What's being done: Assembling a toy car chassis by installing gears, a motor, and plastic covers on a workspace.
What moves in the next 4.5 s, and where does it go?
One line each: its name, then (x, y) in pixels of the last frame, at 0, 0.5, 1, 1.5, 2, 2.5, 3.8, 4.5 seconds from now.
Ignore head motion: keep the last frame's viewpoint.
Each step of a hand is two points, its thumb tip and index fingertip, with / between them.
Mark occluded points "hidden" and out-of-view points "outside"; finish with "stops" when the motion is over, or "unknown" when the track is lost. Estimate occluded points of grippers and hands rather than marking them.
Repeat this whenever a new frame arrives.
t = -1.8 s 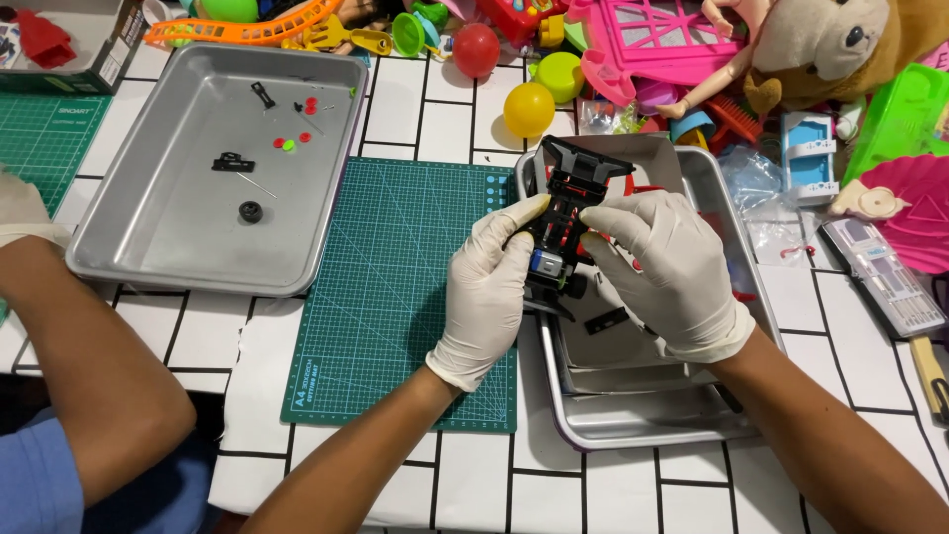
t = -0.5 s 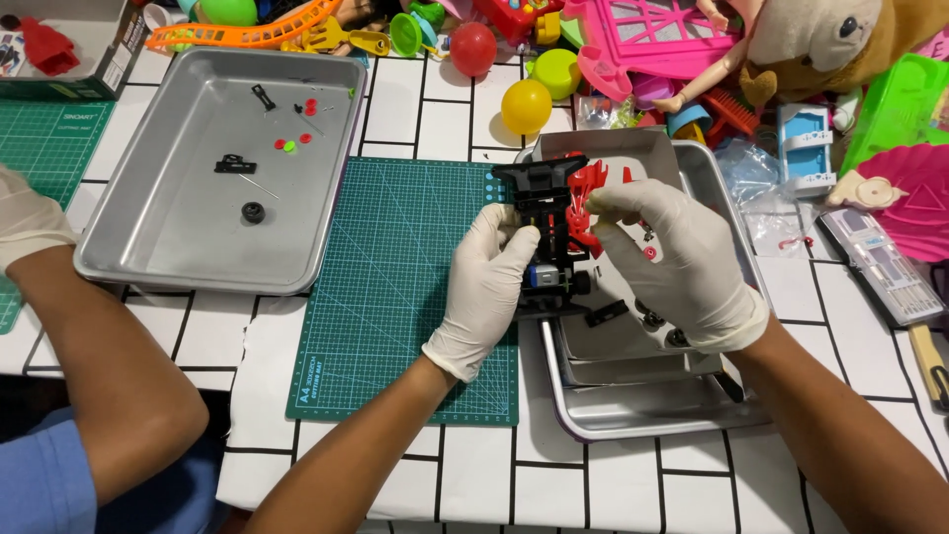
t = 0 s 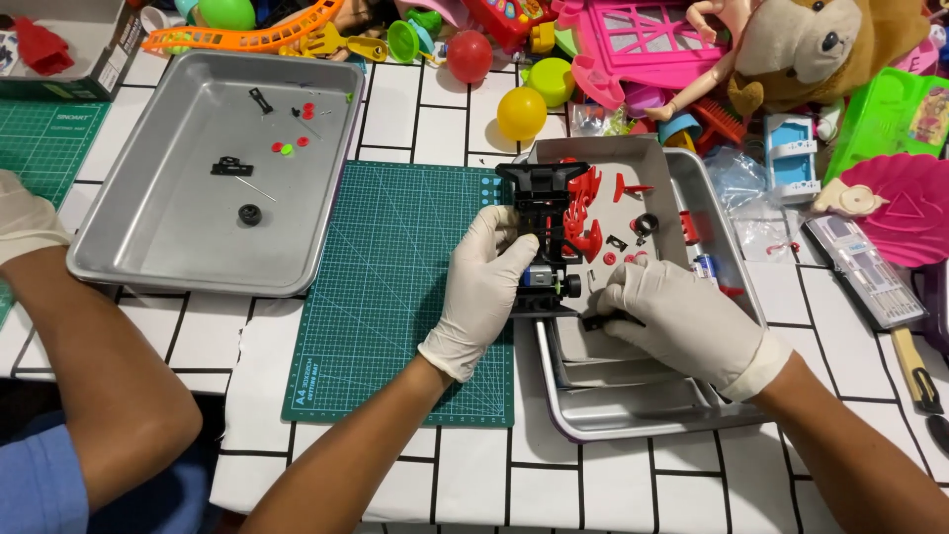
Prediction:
black toy car chassis: (541, 240) (541, 240) (540, 240) (540, 253) (546, 254) (549, 255) (563, 283) (552, 286)
small metal contact clip: (590, 274) (590, 274) (589, 256) (586, 232) (560, 245) (569, 246) (545, 236) (545, 243)
left hand: (540, 238)/(535, 219) (537, 240)/(535, 216) (535, 240)/(527, 212) (551, 249)/(553, 228) (555, 252)/(557, 254) (560, 254)/(559, 260) (556, 253)/(551, 223) (539, 243)/(535, 244)
right hand: (612, 332)/(609, 309) (619, 288)/(626, 269) (606, 284)/(607, 269) (601, 250)/(592, 237) (564, 249)/(559, 228) (583, 239)/(570, 225) (576, 229)/(558, 228) (566, 253)/(555, 239)

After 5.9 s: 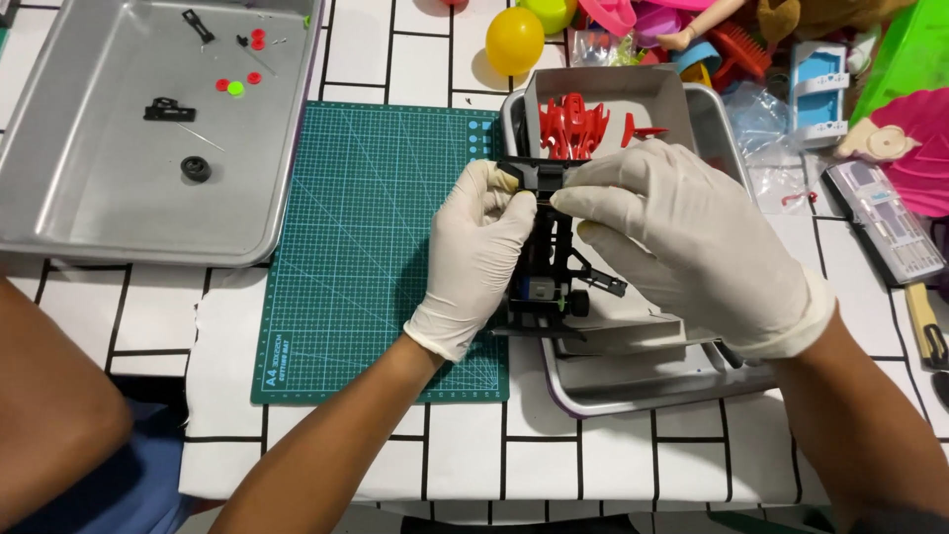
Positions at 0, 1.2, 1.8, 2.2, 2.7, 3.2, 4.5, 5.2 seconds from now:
right hand: (585, 223)/(562, 197) (607, 302)/(619, 271) (675, 222)/(685, 209) (674, 255)/(680, 215) (681, 248)/(688, 218) (662, 192)/(673, 189) (588, 197)/(567, 190) (579, 189)/(568, 173)

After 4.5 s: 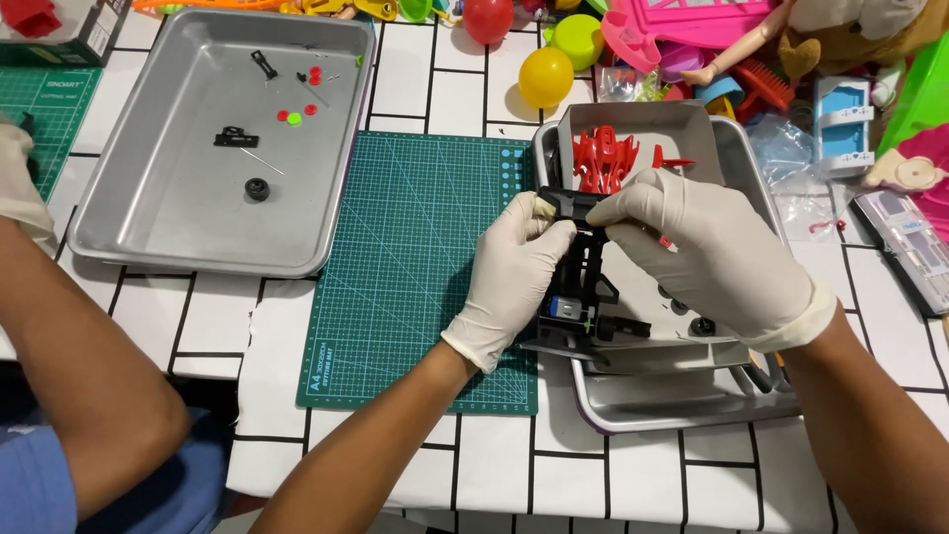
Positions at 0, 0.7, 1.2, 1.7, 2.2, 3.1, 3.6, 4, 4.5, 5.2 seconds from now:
right hand: (618, 227)/(598, 220) (608, 219)/(598, 204) (612, 216)/(604, 201) (609, 219)/(596, 210) (624, 213)/(596, 215) (625, 216)/(643, 134) (596, 233)/(587, 172) (598, 226)/(586, 171) (598, 244)/(587, 173) (600, 245)/(584, 190)

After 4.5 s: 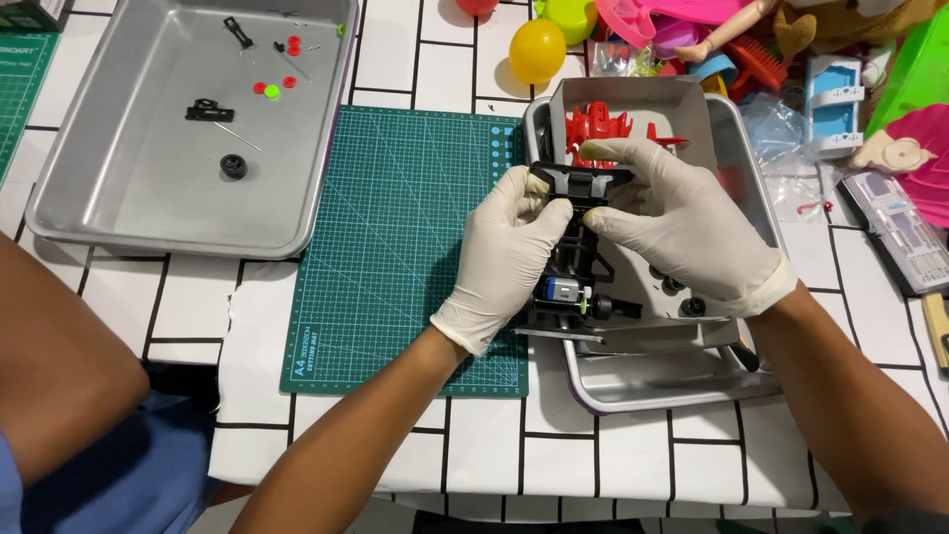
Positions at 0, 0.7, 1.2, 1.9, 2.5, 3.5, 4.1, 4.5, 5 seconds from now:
black plastic gear cover: (624, 309) (624, 309) (624, 309) (624, 309) (624, 309) (624, 309) (615, 308) (647, 295) (649, 296)
left hand: (564, 203)/(548, 214) (565, 206)/(548, 217) (560, 199)/(548, 224) (561, 203)/(544, 226) (558, 213)/(562, 216) (557, 208)/(554, 217) (546, 199)/(548, 225) (551, 203)/(552, 213) (545, 196)/(540, 184)
right hand: (589, 218)/(578, 145) (591, 219)/(575, 163) (591, 220)/(575, 161) (680, 191)/(679, 149) (687, 218)/(704, 226) (678, 215)/(695, 210) (622, 312)/(619, 298) (653, 296)/(634, 273) (653, 308)/(634, 275)

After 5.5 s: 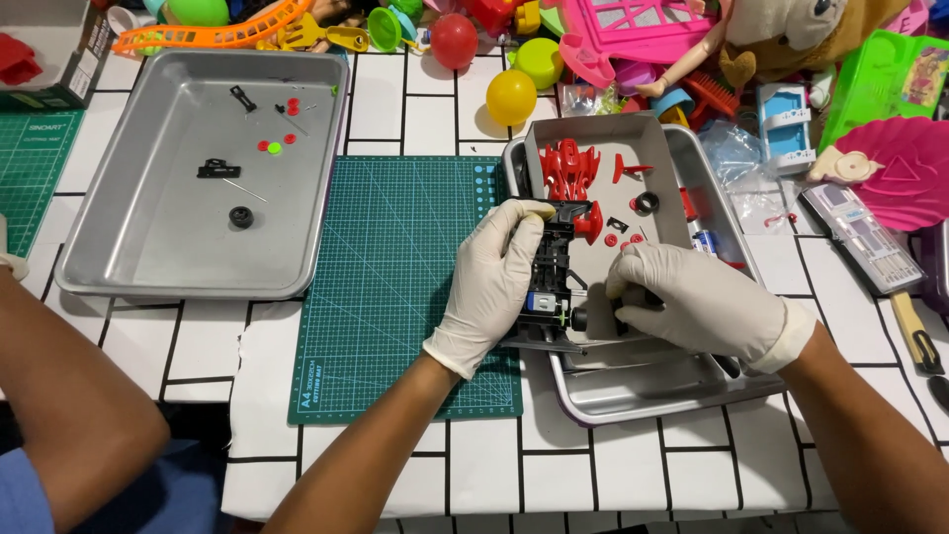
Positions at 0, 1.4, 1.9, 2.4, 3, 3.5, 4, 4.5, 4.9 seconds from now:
black plastic gear cover: (623, 309) (574, 221) (569, 223) (573, 207) (533, 223) stops
left hand: (535, 219)/(551, 213) (537, 220)/(544, 223) (532, 217)/(548, 210) (520, 231)/(539, 195) (524, 247)/(539, 197) (524, 246)/(537, 199) (524, 247)/(542, 192) (520, 225)/(537, 189) (527, 227)/(540, 193)
right hand: (628, 310)/(619, 294) (568, 235)/(550, 209) (558, 234)/(553, 205) (578, 213)/(556, 162) (561, 231)/(554, 214) (561, 231)/(553, 225) (555, 230)/(554, 223) (558, 227)/(554, 225) (568, 228)/(554, 224)

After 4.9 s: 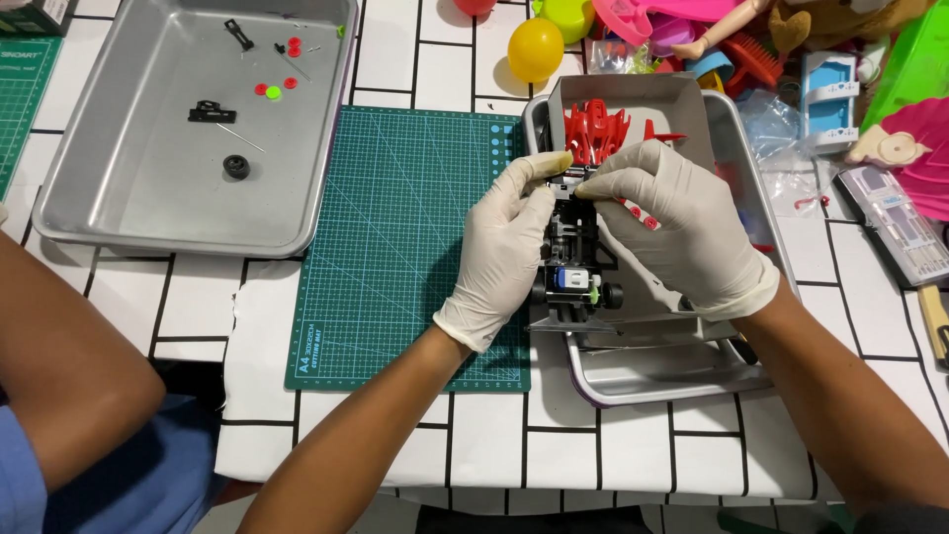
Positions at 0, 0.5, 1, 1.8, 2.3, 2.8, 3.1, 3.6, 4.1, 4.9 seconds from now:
left hand: (552, 192)/(568, 155) (555, 188)/(567, 154) (549, 187)/(558, 170) (546, 189)/(547, 179) (548, 186)/(540, 153) (557, 189)/(557, 167) (552, 192)/(557, 171) (552, 189)/(553, 163) (550, 191)/(554, 159) (558, 191)/(555, 151)
right hand: (596, 196)/(582, 191) (602, 200)/(583, 199) (594, 200)/(580, 200) (589, 195)/(580, 194) (589, 192)/(583, 191) (589, 206)/(581, 198) (583, 208)/(577, 201) (590, 201)/(578, 192) (583, 209)/(580, 193) (597, 192)/(616, 216)

